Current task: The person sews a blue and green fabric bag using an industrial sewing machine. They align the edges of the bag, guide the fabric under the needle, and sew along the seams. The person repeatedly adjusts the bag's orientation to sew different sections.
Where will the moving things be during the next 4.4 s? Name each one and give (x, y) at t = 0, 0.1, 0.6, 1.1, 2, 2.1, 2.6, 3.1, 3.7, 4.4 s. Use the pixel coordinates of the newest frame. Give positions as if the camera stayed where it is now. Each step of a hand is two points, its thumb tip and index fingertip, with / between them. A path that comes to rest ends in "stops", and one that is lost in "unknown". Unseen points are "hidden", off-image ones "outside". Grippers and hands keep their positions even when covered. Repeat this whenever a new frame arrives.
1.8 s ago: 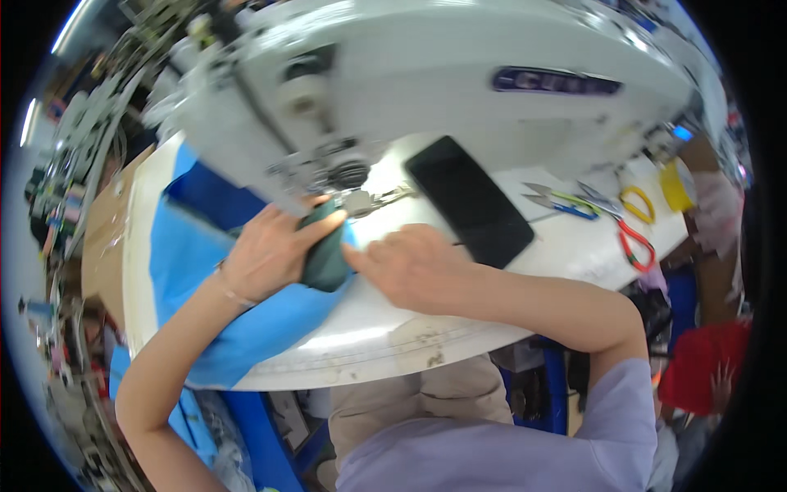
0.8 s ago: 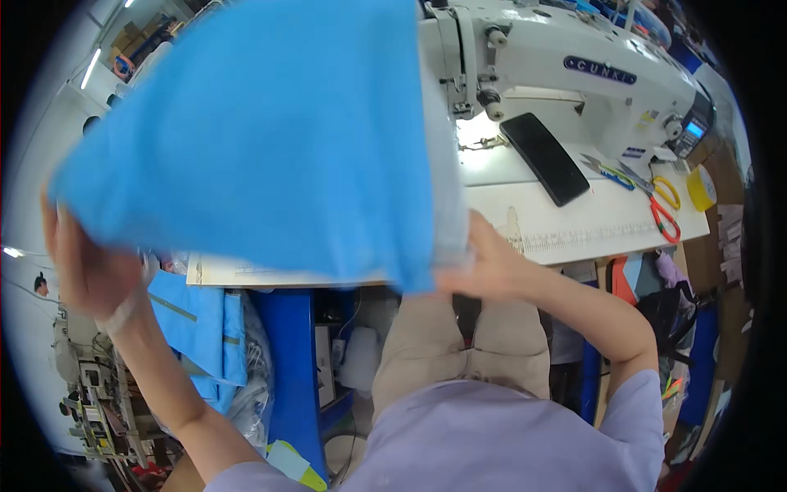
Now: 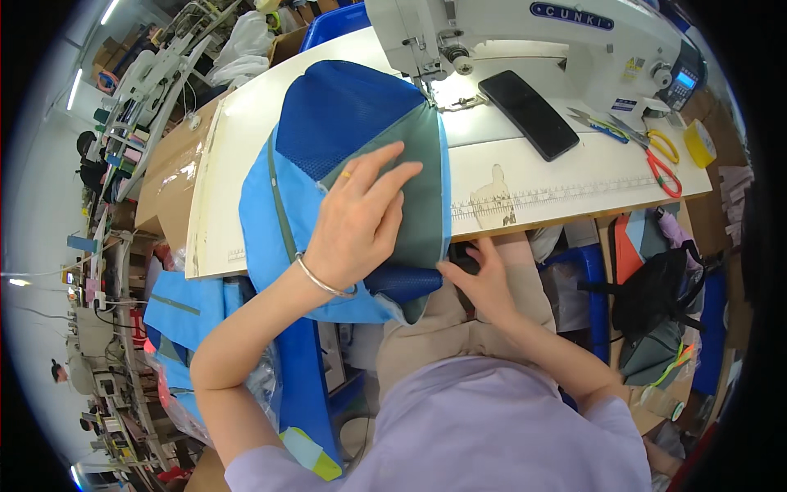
blue and green fabric bag: (344, 197) (347, 193) (355, 187) (358, 178) (357, 163) (354, 164) (325, 165) (302, 215) (342, 209) (368, 217)
left hand: (393, 197)/(412, 164) (394, 167)/(402, 132) (388, 109)/(381, 94) (411, 202)/(435, 174) (427, 164)/(445, 148) (423, 153)/(441, 138) (306, 237)/(321, 229) (329, 229)/(363, 230) (455, 242)/(465, 205) (416, 223)/(427, 202)
right hand: (443, 256)/(458, 228) (412, 259)/(414, 240) (402, 317)/(418, 326) (422, 304)/(424, 309) (442, 276)/(437, 296) (449, 264)/(436, 284) (425, 177)/(435, 168) (375, 391)/(365, 384) (401, 412)/(403, 405) (443, 420)/(438, 413)

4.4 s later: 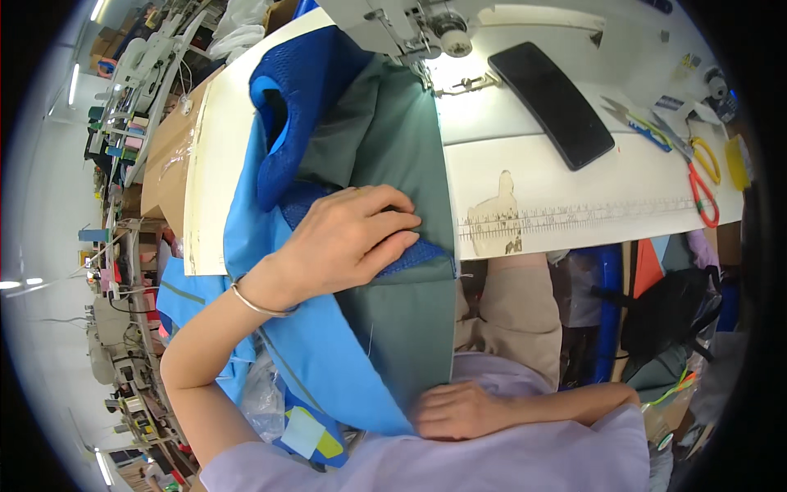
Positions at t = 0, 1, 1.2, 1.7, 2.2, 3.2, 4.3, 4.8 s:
blue and green fabric bag: (344, 234) (345, 254) (346, 251) (344, 200) (346, 201) (349, 214) (348, 203) (351, 207)
left hand: (401, 239)/(415, 212) (407, 197)/(427, 204) (401, 218)/(417, 227) (374, 232)/(405, 243) (399, 230)/(418, 238) (399, 214)/(425, 183) (396, 206)/(424, 170) (406, 193)/(412, 183)
right hand: (423, 436)/(419, 429) (398, 454)/(393, 449) (396, 456)/(396, 452) (431, 317)/(449, 270) (399, 325)/(403, 322) (400, 369)/(403, 375) (415, 369)/(417, 347) (407, 374)/(411, 360)

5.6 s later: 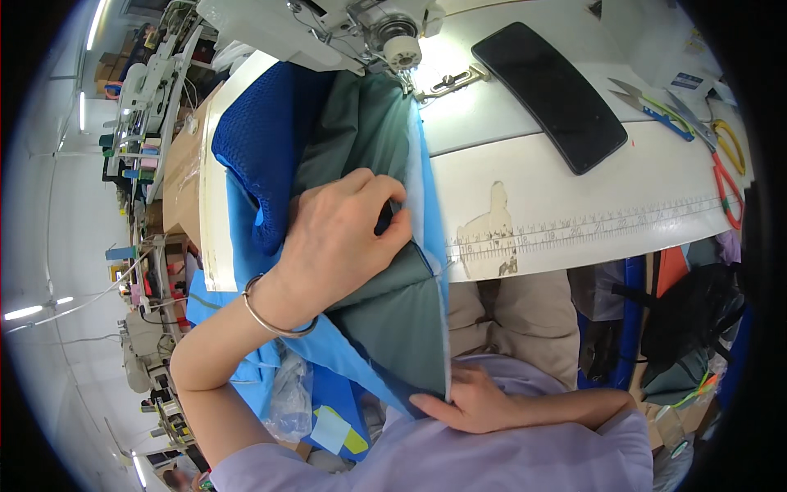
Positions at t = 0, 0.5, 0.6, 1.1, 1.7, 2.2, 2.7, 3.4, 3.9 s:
blue and green fabric bag: (338, 234) (337, 234) (336, 233) (342, 239) (336, 229) (337, 233) (345, 220) (323, 188) (314, 210)
left hand: (396, 210)/(393, 199) (431, 285)/(432, 274) (428, 275)/(441, 250) (412, 203)/(432, 207) (405, 246)/(422, 249) (417, 267)/(434, 228) (430, 260)/(447, 222) (403, 142)/(413, 125) (411, 413)/(433, 403)
right hand: (412, 405)/(416, 386) (410, 396)/(423, 398) (411, 391)/(427, 396) (407, 394)/(421, 393) (406, 397)/(418, 390) (415, 379)/(445, 390) (420, 380)/(420, 376) (400, 312)/(410, 325) (379, 262)/(393, 233)

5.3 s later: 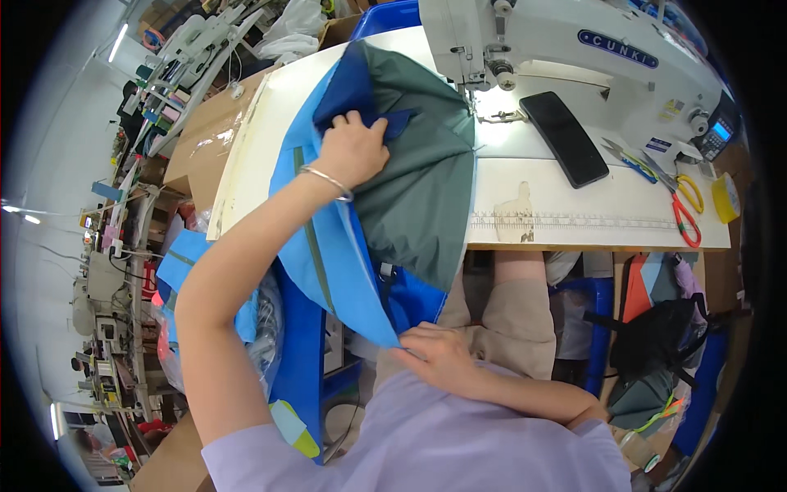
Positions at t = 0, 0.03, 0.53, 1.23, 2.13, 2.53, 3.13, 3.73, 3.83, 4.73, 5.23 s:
blue and green fabric bag: (375, 197) (372, 199) (361, 193) (379, 207) (386, 177) (382, 178) (388, 184) (396, 180) (395, 180) (391, 163) (389, 189)
left hand: (379, 140)/(370, 123) (375, 144)/(369, 127) (419, 308)/(411, 306) (453, 222)/(468, 170) (455, 176)/(467, 132) (452, 169)/(461, 127) (406, 231)/(435, 199) (402, 196)/(404, 197) (415, 206)/(414, 199) (372, 162)/(395, 157) (406, 229)/(435, 197)
right hand: (393, 353)/(397, 349) (392, 355)/(395, 351) (397, 372)/(398, 365) (419, 409)/(412, 401) (420, 364)/(416, 353) (420, 357)/(417, 348) (428, 360)/(426, 349) (411, 383)/(401, 356) (409, 384)/(402, 356) (423, 248)/(400, 235) (421, 319)/(429, 334)

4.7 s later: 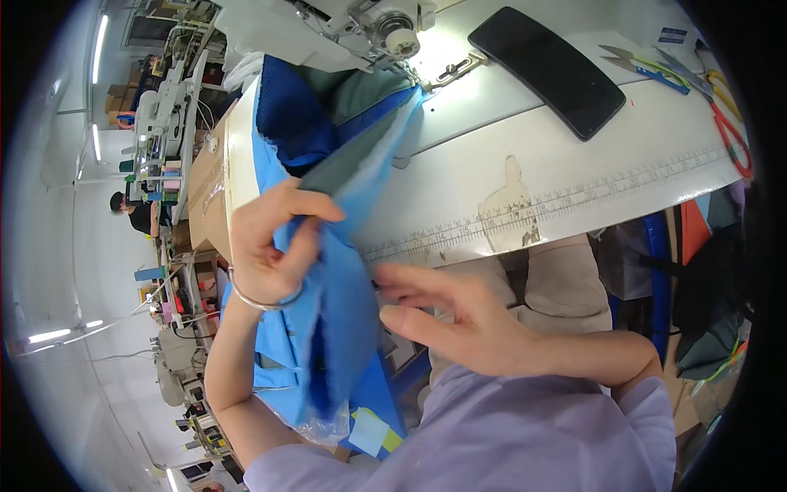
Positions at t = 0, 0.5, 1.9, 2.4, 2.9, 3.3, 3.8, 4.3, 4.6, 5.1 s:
blue and green fabric bag: (330, 215) (359, 221) (366, 205) (359, 176) (357, 168) (366, 179) (356, 168) (353, 149) (361, 169) (378, 169)
left hand: (311, 223)/(329, 210) (390, 261)/(406, 218) (442, 266)/(464, 208) (419, 193)/(444, 143) (393, 151)/(423, 108) (399, 158)/(408, 124) (419, 165)/(426, 143) (406, 142)/(422, 115) (389, 134)/(397, 114) (380, 148)/(391, 120)
right hand: (385, 316)/(378, 280) (440, 340)/(456, 349) (493, 327)/(478, 306) (490, 264)/(469, 235) (474, 220)/(457, 189) (473, 249)/(456, 213) (480, 244)/(468, 216) (474, 214)/(460, 192) (460, 237)/(440, 211) (477, 259)/(481, 243)

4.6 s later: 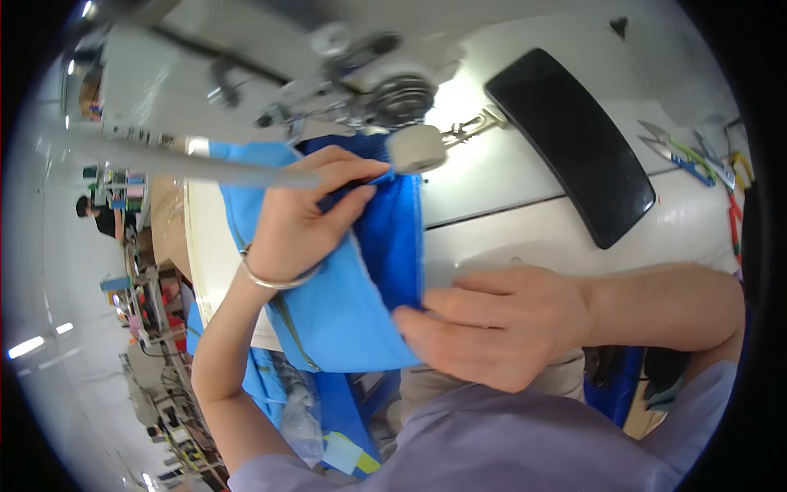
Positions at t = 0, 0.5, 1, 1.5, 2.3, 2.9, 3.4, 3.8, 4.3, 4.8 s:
blue and green fabric bag: (332, 252) (352, 246) (344, 249) (345, 249) (336, 248) (326, 236) (315, 194) (313, 192) (321, 183) (326, 179)
left hand: (367, 195)/(379, 171) (354, 209)/(369, 175) (364, 193)/(385, 165) (374, 188)/(392, 173) (378, 194)/(398, 174) (383, 201)/(408, 180) (390, 165)/(408, 153) (392, 155)/(400, 151) (388, 140)/(396, 132) (398, 146)/(407, 137)
right hand: (444, 342)/(424, 319) (458, 351)/(464, 335) (460, 343)/(469, 333) (459, 341)/(469, 333) (466, 343)/(471, 325) (478, 334)/(458, 320) (477, 308)/(447, 288) (478, 288)/(451, 273) (501, 100)/(498, 84) (521, 69)/(519, 60)

